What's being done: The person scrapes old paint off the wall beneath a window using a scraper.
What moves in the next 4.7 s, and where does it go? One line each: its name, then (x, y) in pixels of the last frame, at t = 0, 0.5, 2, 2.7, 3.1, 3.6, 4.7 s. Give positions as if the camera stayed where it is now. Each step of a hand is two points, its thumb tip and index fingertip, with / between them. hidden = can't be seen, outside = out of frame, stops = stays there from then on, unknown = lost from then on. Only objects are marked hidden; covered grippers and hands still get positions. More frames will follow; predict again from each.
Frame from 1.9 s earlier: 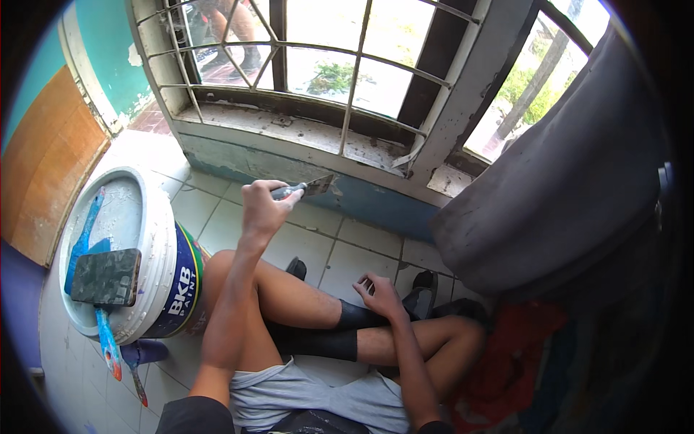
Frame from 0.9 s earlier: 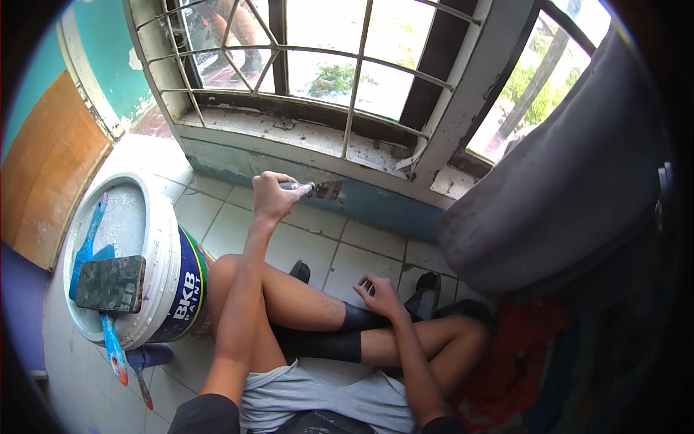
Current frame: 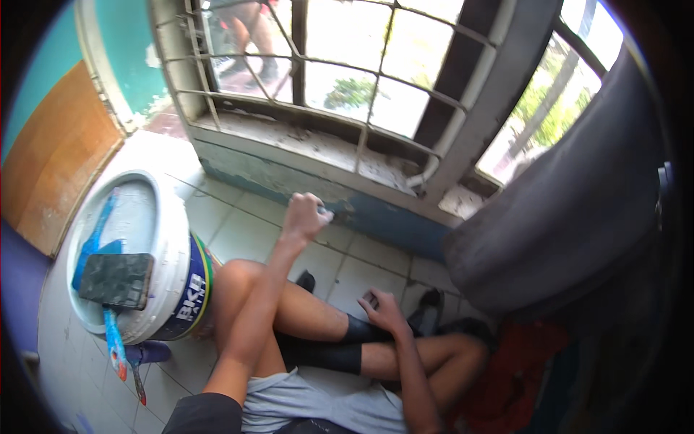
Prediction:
paint scraper with grey and orange handle: (325, 212) (324, 209) (318, 217) (332, 248) (339, 265) (343, 255) (373, 271)
left hand: (332, 212)/(321, 206) (327, 207)/(318, 204) (324, 217)/(318, 206) (354, 245)/(344, 240) (353, 274)/(339, 272) (358, 256)/(344, 261) (373, 282)/(378, 268)
right hand: (359, 302)/(366, 299) (367, 306)/(373, 303) (350, 295)/(358, 292) (339, 287)/(345, 281) (353, 301)/(360, 299) stops

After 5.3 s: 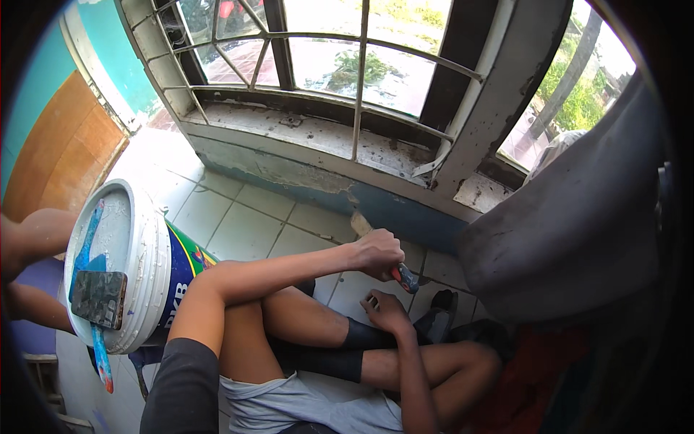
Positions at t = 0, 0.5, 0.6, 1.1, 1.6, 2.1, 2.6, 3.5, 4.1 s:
paint scraper with grey and orange handle: (385, 254) (366, 228) (367, 236) (363, 228) (367, 256) (396, 262) (359, 243) (320, 249) (307, 188)
left hand: (395, 273)/(383, 264) (385, 254)/(370, 244) (388, 259)/(372, 250) (380, 253)/(366, 242) (379, 259)/(375, 252) (391, 278)/(389, 269) (368, 250)/(359, 238) (317, 244)/(317, 230) (299, 191)/(297, 183)
right hand: (362, 303)/(368, 302) (363, 302)/(368, 300) (363, 302)/(369, 301) (362, 303)/(367, 302) (361, 301)/(367, 298) (390, 276)/(403, 261) (413, 286)/(416, 281) (407, 292)/(413, 290) (406, 288)/(410, 289)

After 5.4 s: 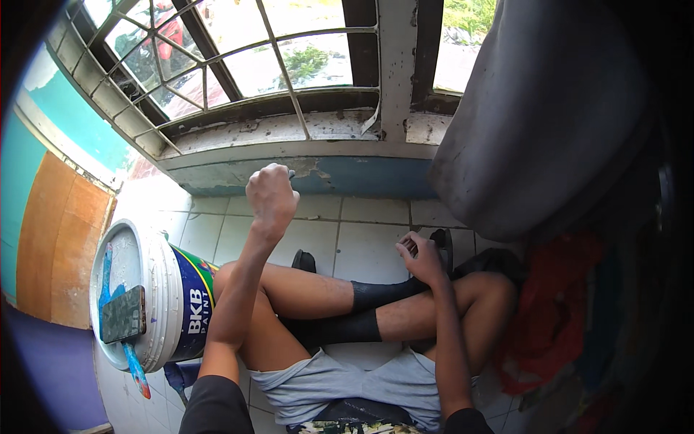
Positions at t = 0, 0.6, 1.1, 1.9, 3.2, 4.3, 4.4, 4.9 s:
left hand: (286, 186)/(286, 181) (287, 182)/(288, 173) (312, 198)/(311, 194) (287, 189)/(286, 184) (290, 185)/(289, 177) (279, 185)/(274, 178) (289, 187)/(283, 181) (290, 186)/(283, 181)

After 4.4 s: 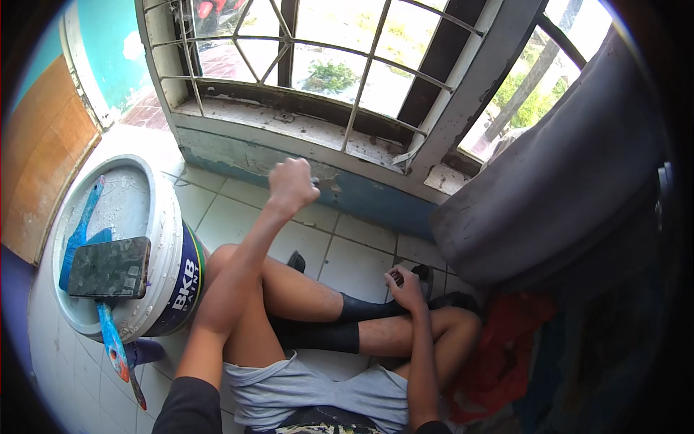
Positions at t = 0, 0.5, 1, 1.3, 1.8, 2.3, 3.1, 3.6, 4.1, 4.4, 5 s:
left hand: (312, 189)/(307, 182) (317, 188)/(311, 181) (304, 186)/(298, 179) (328, 198)/(324, 191) (323, 199)/(325, 196) (307, 183)/(302, 177) (319, 195)/(321, 193) (308, 189)/(306, 185) stops

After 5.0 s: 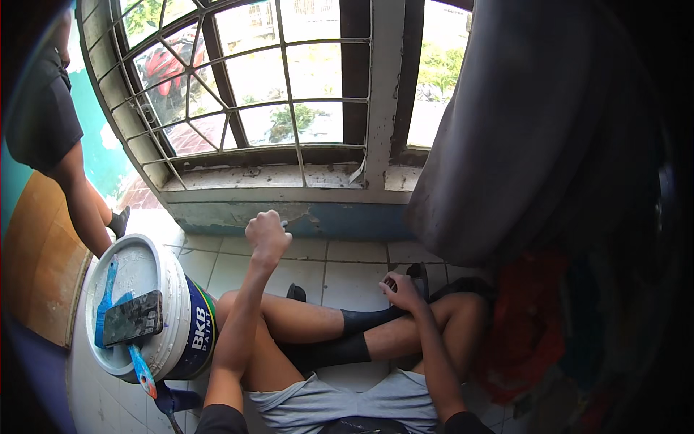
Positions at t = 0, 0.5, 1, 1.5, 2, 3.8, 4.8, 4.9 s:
paint scraper with grey and orange handle: (285, 224) (295, 234) (304, 244) (312, 252) (307, 232) (336, 268) (202, 193) (240, 205)
left hand: (283, 231)/(278, 227) (291, 232)/(291, 230) (301, 242)/(301, 239) (311, 256)/(300, 249) (305, 244)/(300, 240) (335, 273)/(334, 266) (187, 190)/(183, 222) (228, 203)/(214, 231)
right hand: (380, 285)/(384, 283) (381, 283)/(384, 283) (380, 282)/(384, 282) (380, 281)/(383, 281) (377, 279)/(381, 279) (417, 246)/(429, 235) (342, 266)/(353, 251) (359, 262)/(372, 248)

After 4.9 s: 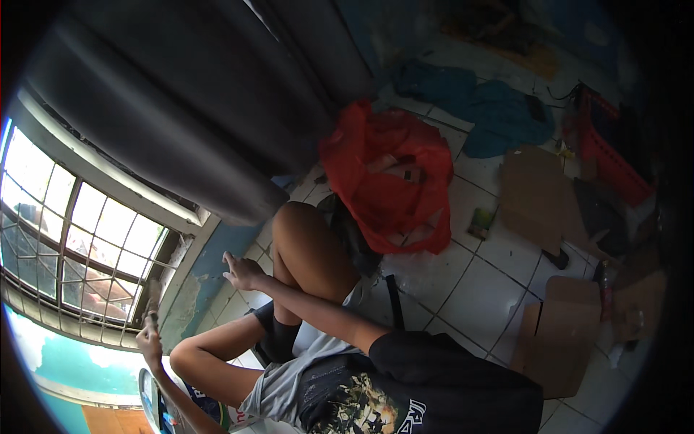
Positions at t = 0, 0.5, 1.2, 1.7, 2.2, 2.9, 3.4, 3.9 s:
paint scraper with grey and orange handle: (152, 312) (214, 289) (204, 297) (196, 296) (192, 296) stops
left hand: (145, 317)/(156, 335) (214, 291)/(208, 298) (207, 302)/(206, 305) (197, 301)/(195, 303) (194, 301)/(190, 300) (189, 306)/(188, 307) stops
right hand: (221, 278)/(221, 264) (254, 270)/(254, 254) (259, 271)/(255, 256) (258, 273)/(255, 258) (261, 272)/(258, 259) (261, 272)/(259, 262) stops

